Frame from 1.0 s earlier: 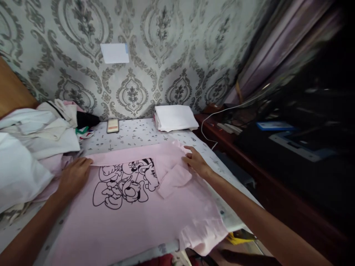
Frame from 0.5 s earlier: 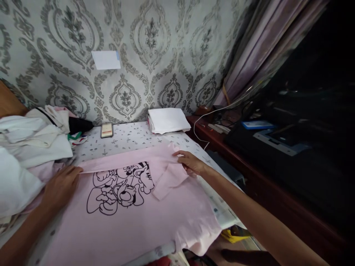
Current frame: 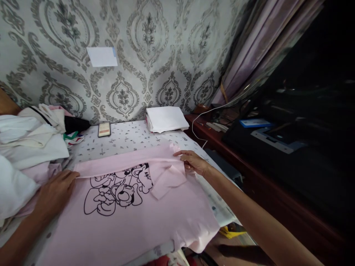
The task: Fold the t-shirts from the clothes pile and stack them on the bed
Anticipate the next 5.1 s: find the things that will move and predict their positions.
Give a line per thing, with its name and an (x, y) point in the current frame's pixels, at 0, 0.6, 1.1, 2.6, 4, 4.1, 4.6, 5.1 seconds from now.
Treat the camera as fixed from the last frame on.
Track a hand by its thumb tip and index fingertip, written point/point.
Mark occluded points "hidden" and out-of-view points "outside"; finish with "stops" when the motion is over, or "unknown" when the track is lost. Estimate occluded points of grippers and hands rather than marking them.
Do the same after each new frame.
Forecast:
pink t-shirt with cartoon print: (130, 205) (131, 206) (142, 204) (137, 207) (141, 206) stops
left hand: (74, 176)/(79, 176) (80, 183)/(80, 183) (113, 168)/(108, 157) (179, 184)/(179, 189) (130, 165)/(126, 162) (133, 175)/(130, 162) (126, 177)/(125, 172) (148, 186)/(148, 192)
right hand: (180, 160)/(174, 157) (180, 159)/(176, 159) (157, 151)/(155, 144) (172, 152)/(170, 158) (170, 157)/(171, 158) (170, 157)/(172, 159) (170, 156)/(175, 158) (172, 156)/(176, 158)

